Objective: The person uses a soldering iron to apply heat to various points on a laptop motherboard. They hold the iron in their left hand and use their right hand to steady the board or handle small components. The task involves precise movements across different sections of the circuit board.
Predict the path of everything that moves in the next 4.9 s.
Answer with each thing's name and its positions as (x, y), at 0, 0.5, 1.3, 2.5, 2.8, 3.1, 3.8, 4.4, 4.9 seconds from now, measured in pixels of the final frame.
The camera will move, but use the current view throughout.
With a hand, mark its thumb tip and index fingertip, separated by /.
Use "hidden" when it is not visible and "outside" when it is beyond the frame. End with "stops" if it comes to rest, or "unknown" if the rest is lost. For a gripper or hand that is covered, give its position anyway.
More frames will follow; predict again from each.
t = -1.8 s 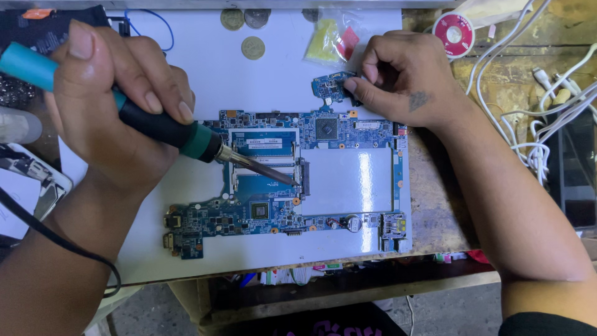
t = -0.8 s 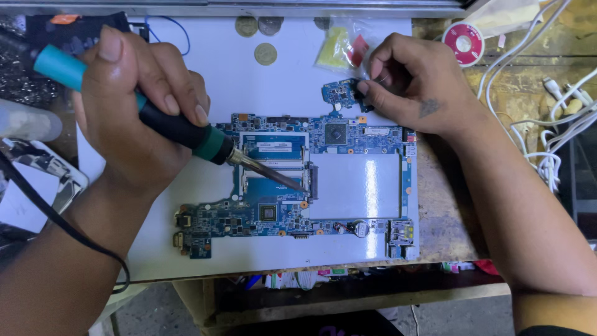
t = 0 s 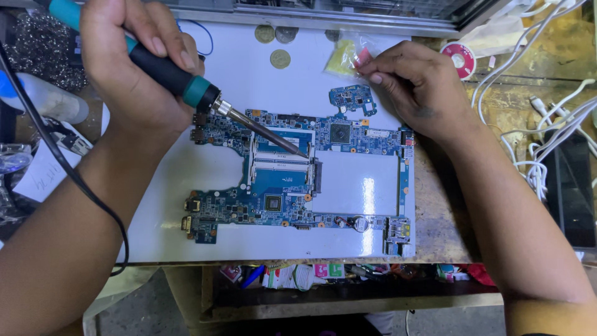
teal and black soldering iron: (175, 80) (180, 78) (165, 95) (194, 124) (211, 134) (214, 136) (214, 152) (217, 153) (221, 151)
left hand: (110, 4)/(145, 63) outside/(149, 62) (36, 19)/(122, 77) (90, 47)/(164, 104) (122, 62)/(183, 117) (131, 68)/(187, 121) (210, 120)/(185, 137) (214, 116)/(191, 132) (158, 97)/(192, 139)
right hand: (371, 77)/(366, 69) (373, 77)/(371, 66) (370, 88)/(374, 68) stops

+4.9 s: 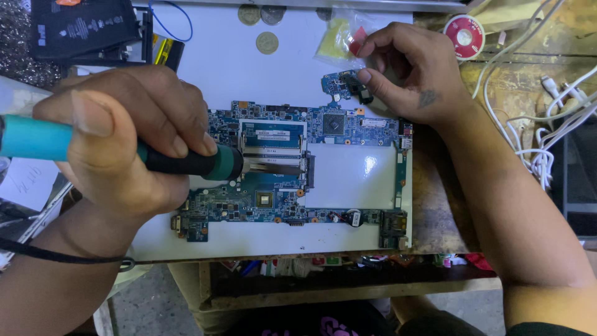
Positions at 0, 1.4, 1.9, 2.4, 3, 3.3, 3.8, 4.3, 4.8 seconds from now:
teal and black soldering iron: (194, 162) (198, 164) (198, 163) (195, 159) (186, 152) (186, 153) (179, 148) stops
left hand: (107, 112)/(164, 147) (207, 145)/(171, 147) (210, 153)/(168, 147) (198, 132)/(160, 123) (173, 120)/(143, 101) (117, 98)/(145, 128) (90, 86)/(141, 124) (103, 87)/(136, 118) (76, 75)/(147, 134)

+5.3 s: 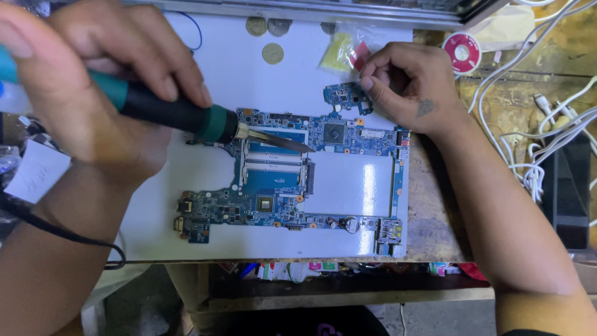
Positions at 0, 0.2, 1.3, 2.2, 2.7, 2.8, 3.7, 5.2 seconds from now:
teal and black soldering iron: (182, 116) (172, 98) (183, 120) (182, 118) (181, 119) (180, 119) (185, 123) (178, 121)
left hand: (35, 55)/(155, 80) (36, 38)/(153, 69) (68, 41)/(157, 105) (76, 36)/(154, 101) (79, 35)/(155, 104) (77, 34)/(155, 103) (86, 34)/(156, 111) (73, 29)/(150, 102)

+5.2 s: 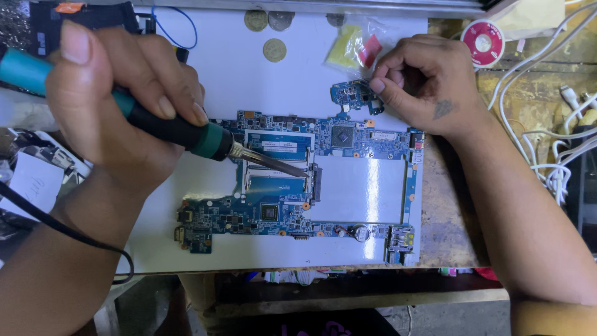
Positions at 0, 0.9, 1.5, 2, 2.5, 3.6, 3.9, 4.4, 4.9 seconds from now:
teal and black soldering iron: (183, 133) (80, 66) (159, 90) (168, 96) (177, 106) stops
left hand: (62, 39)/(151, 112) outside/(15, 60) (128, 1)/(145, 65) (142, 5)/(153, 63) (141, 6)/(153, 63) (137, 3)/(151, 54) (137, 4)/(151, 53) (137, 4)/(153, 50) (137, 9)/(153, 52)
right hand: (374, 82)/(383, 80) (386, 73)/(401, 77) (403, 62)/(417, 67) (407, 59)/(417, 65) (415, 65)/(415, 69) (410, 66)/(425, 69) (407, 70)/(422, 69) stops

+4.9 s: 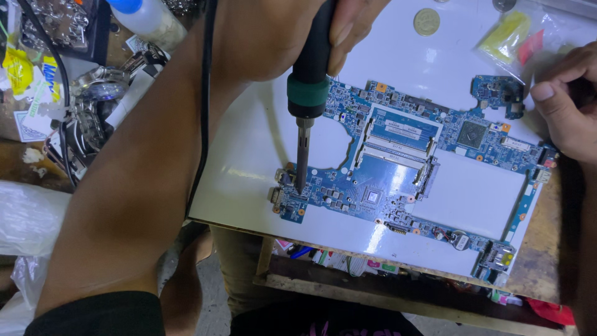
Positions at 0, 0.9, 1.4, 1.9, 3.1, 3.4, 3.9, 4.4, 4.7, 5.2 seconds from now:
teal and black soldering iron: (311, 65) hidden hidden outside (516, 205) (448, 205) (398, 203) (385, 205) stops
right hand: (536, 97)/(553, 99) (530, 90)/(544, 100) (533, 93)/(547, 109) (537, 95)/(546, 106) (551, 86)/(548, 109) (552, 85)/(555, 107) (545, 79)/(547, 100) (543, 83)/(549, 103) (541, 84)/(546, 103) (537, 87)/(544, 105)

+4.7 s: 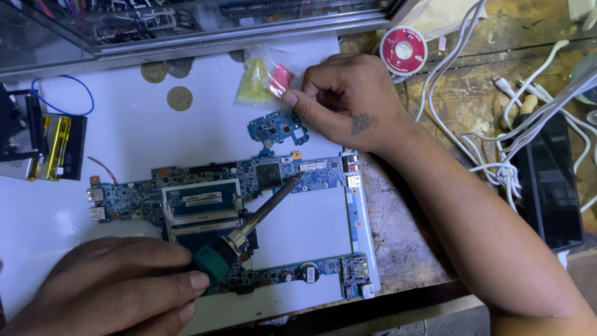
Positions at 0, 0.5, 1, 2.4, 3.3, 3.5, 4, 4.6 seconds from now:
teal and black soldering iron: (194, 273) (190, 274) (196, 267) (190, 256) stops
left hand: (194, 306)/(193, 281) (193, 307)/(195, 279) (189, 305)/(197, 275) (182, 309)/(185, 286) (179, 310)/(180, 289) (175, 313)/(178, 287) (177, 320)/(184, 284) (181, 317)/(186, 285)
right hand: (289, 98)/(314, 105) (287, 102)/(312, 107) (280, 119)/(317, 115) stops

